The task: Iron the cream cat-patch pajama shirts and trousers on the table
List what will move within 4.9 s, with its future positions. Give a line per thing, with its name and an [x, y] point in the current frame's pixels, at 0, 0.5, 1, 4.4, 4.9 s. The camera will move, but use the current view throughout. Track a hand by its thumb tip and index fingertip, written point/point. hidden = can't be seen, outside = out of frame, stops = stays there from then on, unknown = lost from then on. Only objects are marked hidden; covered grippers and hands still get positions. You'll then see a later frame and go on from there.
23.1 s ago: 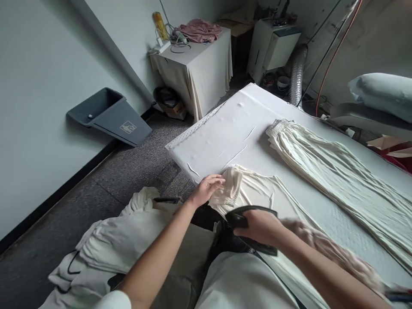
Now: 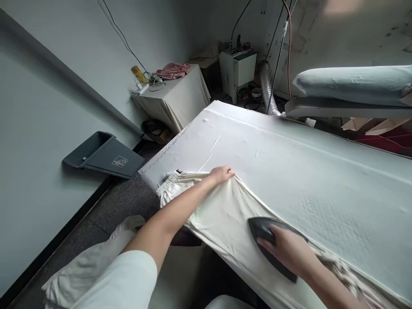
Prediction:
black steam iron: [276, 245] [210, 194] [179, 218] hidden hidden
cream pajama trousers: [241, 227] [220, 231] [213, 231] hidden hidden
left hand: [233, 177]/[230, 177] [166, 182]/[168, 186] [171, 188]/[173, 192] unknown
right hand: [262, 240]/[271, 244] [198, 184]/[209, 187] [166, 220]/[177, 220] unknown

